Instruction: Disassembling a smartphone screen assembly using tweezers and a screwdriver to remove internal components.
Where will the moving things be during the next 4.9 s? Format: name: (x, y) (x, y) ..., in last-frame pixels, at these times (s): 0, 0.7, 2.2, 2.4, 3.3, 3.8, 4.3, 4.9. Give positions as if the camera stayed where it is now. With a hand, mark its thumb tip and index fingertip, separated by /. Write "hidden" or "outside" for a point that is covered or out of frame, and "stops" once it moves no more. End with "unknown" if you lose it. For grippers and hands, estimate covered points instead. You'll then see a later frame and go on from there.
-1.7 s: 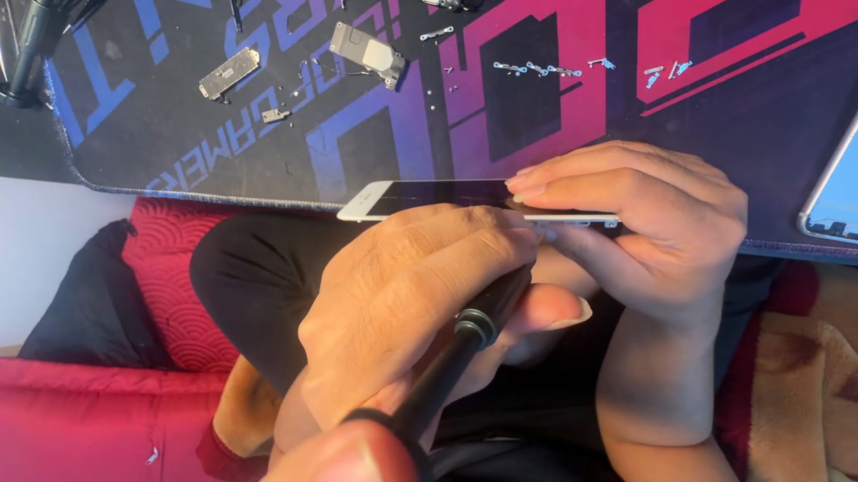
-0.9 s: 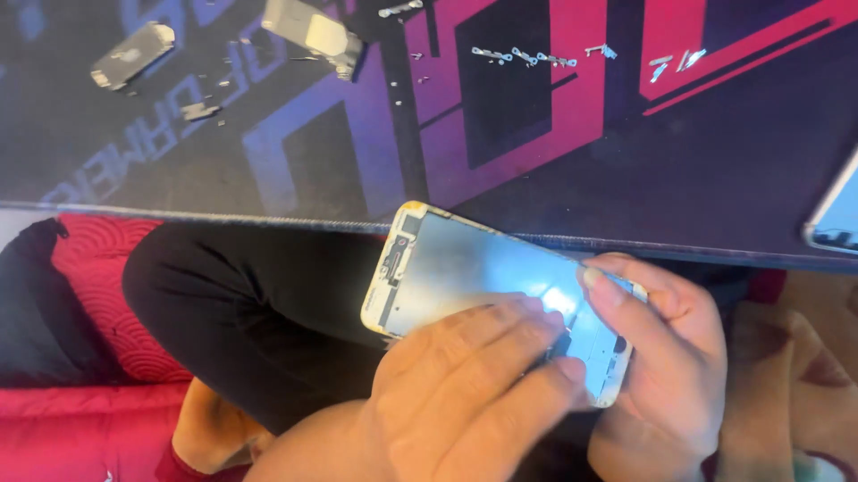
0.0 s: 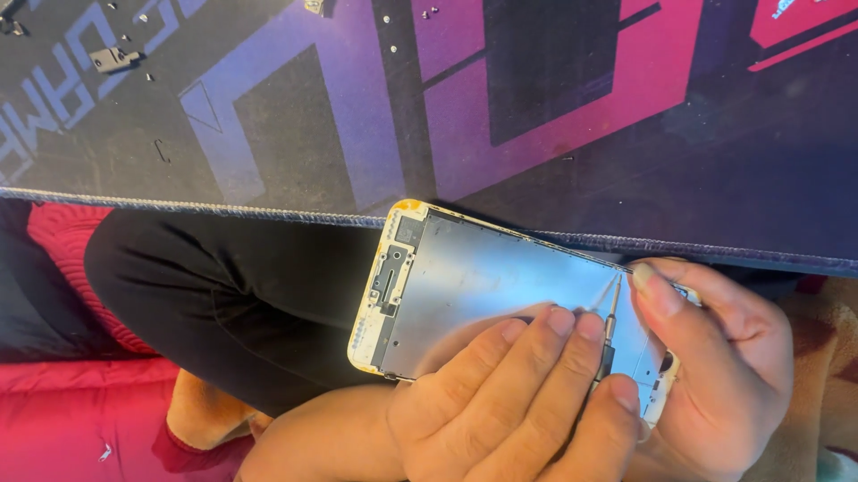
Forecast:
white-framed phone screen assembly: (516, 315) (519, 316) (511, 248) (548, 238) (580, 226) (589, 238) (542, 276) (522, 290)
black precision screwdriver: (602, 368) (601, 373) (552, 363) (549, 363) outside outside hidden hidden
thin metal screen backplate: (526, 317) (529, 319) (520, 254) (556, 245) (587, 235) (597, 244) (550, 278) (532, 292)
left hand: (610, 416)/(620, 385) (617, 411)/(629, 385) (592, 401)/(598, 347) (562, 459)/(574, 367) outside unknown
right hand: (643, 277)/(634, 315) (648, 277)/(631, 301) (642, 279)/(612, 282) (673, 280)/(654, 280) (630, 253)/(630, 220) (654, 227)/(633, 228) (617, 256)/(589, 264) (597, 287)/(581, 253)

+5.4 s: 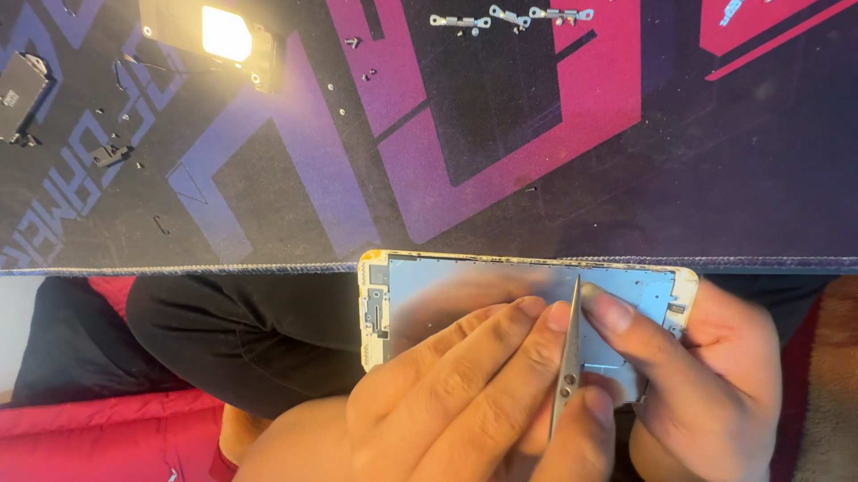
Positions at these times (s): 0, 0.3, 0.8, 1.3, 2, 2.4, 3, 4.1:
white-framed phone screen assembly: (523, 328) (524, 330) (525, 331) (524, 332) (523, 324) (522, 307) stops
silver metal tweezers: (567, 378) (570, 368) (575, 366) (573, 370) (567, 367) (480, 408) (466, 405) (460, 403)
thin metal screen backplate: (530, 329) (531, 331) (531, 332) (531, 333) (530, 327) (530, 308) stops
left hand: (555, 376)/(577, 352) (571, 416)/(590, 380) (577, 420)/(590, 383) (574, 423)/(590, 390) (570, 406)/(584, 384) (532, 386)/(540, 368) (520, 378)/(525, 366) (510, 367)/(522, 355)

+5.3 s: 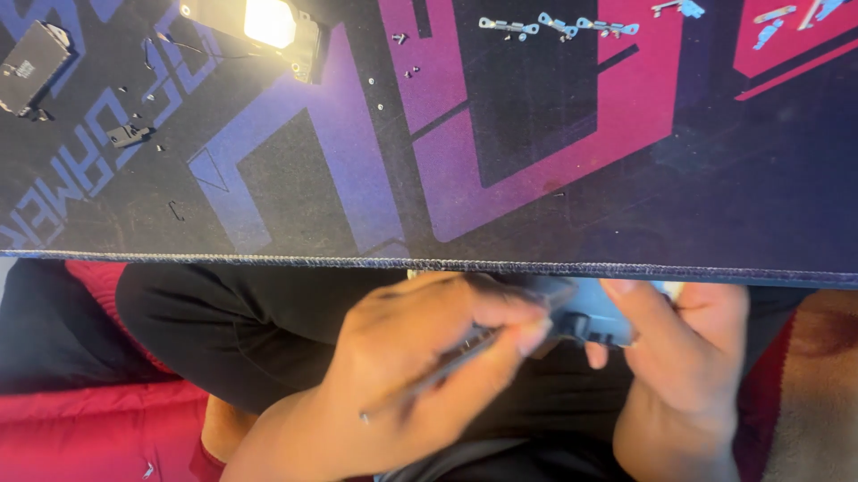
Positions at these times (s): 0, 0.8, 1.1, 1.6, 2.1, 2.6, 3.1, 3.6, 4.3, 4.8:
white-framed phone screen assembly: (543, 297) (561, 301) (573, 306) (574, 341) (571, 333) (583, 353) (577, 352) (572, 343) stops
silver metal tweezers: (463, 355) (485, 468) (508, 422) (574, 411) (552, 403) (613, 342) (613, 338) (611, 321) (621, 328) (615, 319)
thin metal screen backplate: (556, 299) (567, 307) (578, 311) (580, 347) (578, 335) (591, 355) (584, 354) (580, 345) (590, 345) (583, 350)
left hand: (530, 341)/(533, 319) outside/(564, 434) (562, 441)/(564, 401) outside/(580, 449) (588, 453)/(583, 386) (642, 412)/(619, 358) (620, 396)/(626, 362) (626, 391)/(626, 338) (591, 386)/(611, 362) (531, 407)/(577, 343)
right hand: (601, 271)/(595, 260) (618, 331)/(626, 313) (636, 326)/(646, 329) (638, 362)/(649, 346) (652, 322)/(650, 319) (673, 317)/(646, 296) (664, 326)/(654, 313) (659, 311)/(651, 286) (643, 311)/(622, 289) (648, 312)/(647, 338)

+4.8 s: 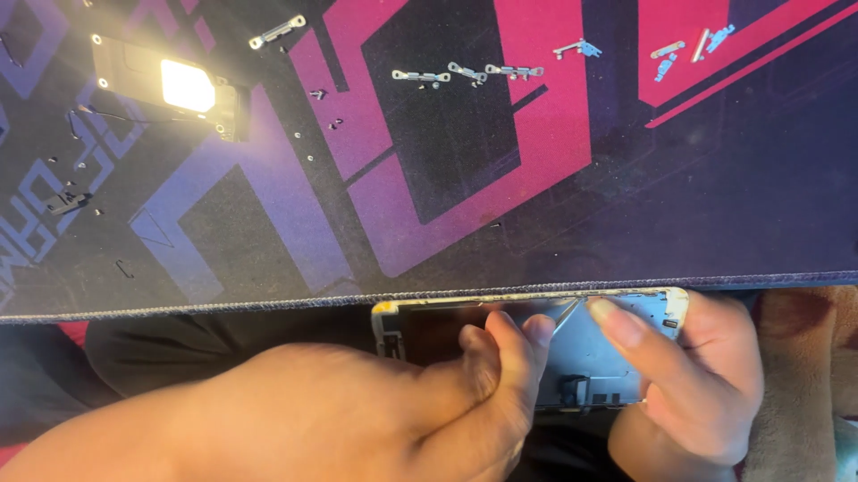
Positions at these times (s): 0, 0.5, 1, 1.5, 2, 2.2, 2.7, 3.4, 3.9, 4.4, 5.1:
white-framed phone screen assembly: (528, 351) (535, 350) (531, 349) (533, 350) (532, 347) (531, 347) (524, 343) (533, 344) (532, 345) (532, 349) (546, 296)
silver metal tweezers: (556, 324) (543, 335) (553, 324) (553, 326) (553, 327) (552, 328) (549, 342) (551, 324) (478, 387) (420, 346) outside
thin metal screen backplate: (543, 352) (548, 351) (548, 350) (550, 351) (549, 349) (548, 349) (540, 345) (546, 346) (546, 347) (543, 352) (554, 299)
left hand: (480, 420)/(521, 352) (487, 396)/(528, 368) (491, 407)/(524, 347) (500, 400)/(526, 342) (499, 417)/(524, 354) (501, 410)/(529, 353) (539, 409)/(549, 364) (558, 387)/(555, 347) (563, 363)/(555, 336) (541, 353)/(555, 330) (409, 453)/(407, 426)
right hand: (601, 310)/(603, 335) (595, 308)/(580, 317) (593, 308)/(579, 314) (599, 308)/(582, 294) (600, 308)/(577, 301) (596, 309)/(578, 301) (593, 303)/(590, 316) (617, 299)/(606, 318) (612, 296)/(600, 325) (615, 300)/(603, 339) (730, 332)/(664, 347)

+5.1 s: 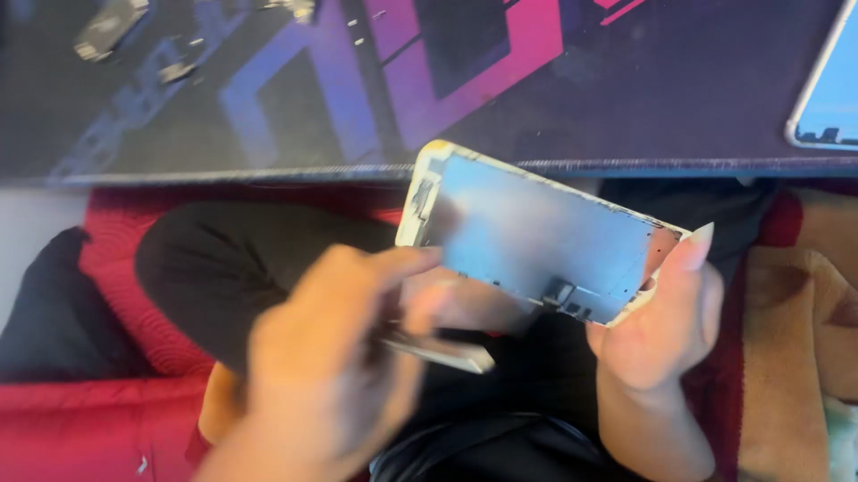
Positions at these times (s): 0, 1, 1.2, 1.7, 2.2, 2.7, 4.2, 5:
white-framed phone screen assembly: (539, 238) (555, 358) (557, 306) (611, 325) (581, 324) (563, 391) (529, 452) (535, 464)
silver metal tweezers: (429, 348) (491, 427) (500, 444) (556, 481) outside outside outside outside
thin metal screen backplate: (546, 241) (557, 401) (568, 370) (650, 442) (632, 427) (558, 423) (540, 473) outside
left hand: (419, 281)/(421, 244) (525, 402)/(458, 410) (526, 408)/(479, 404) (603, 452)/(583, 417) (580, 438)/(539, 382) outside/(574, 471) (546, 476)/(548, 462) outside
right hand: (691, 254)/(639, 280) (631, 420)/(663, 419) (649, 386)/(680, 363) (737, 395)/(673, 397) (735, 382)/(679, 371) (631, 423)/(631, 433) (574, 467)/outside outside

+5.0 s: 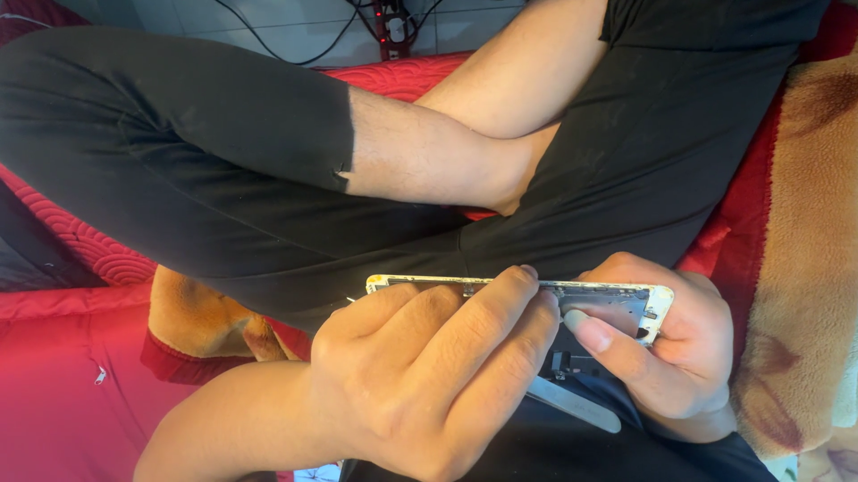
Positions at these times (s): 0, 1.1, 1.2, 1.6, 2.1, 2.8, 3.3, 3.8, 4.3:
white-framed phone screen assembly: (517, 308) (490, 219) (499, 224) (476, 233) (473, 39) (516, 2) outside outside outside
silver metal tweezers: (556, 398) (315, 198) (368, 197) (458, 244) outside outside outside outside outside
thin metal screen backplate: (520, 321) (498, 232) (508, 237) (481, 246) (491, 55) (530, 18) outside outside outside
left hand: (522, 334)/(542, 305) (165, 265)/(368, 266) (337, 206)/(427, 231) (497, 258)/(492, 230) outside outside outside outside outside
right hand: (574, 321)/(577, 325) (595, 165)/(602, 197) (602, 172)/(606, 206) (563, 178)/(584, 228) (626, 1)/outside outside outside outside outside

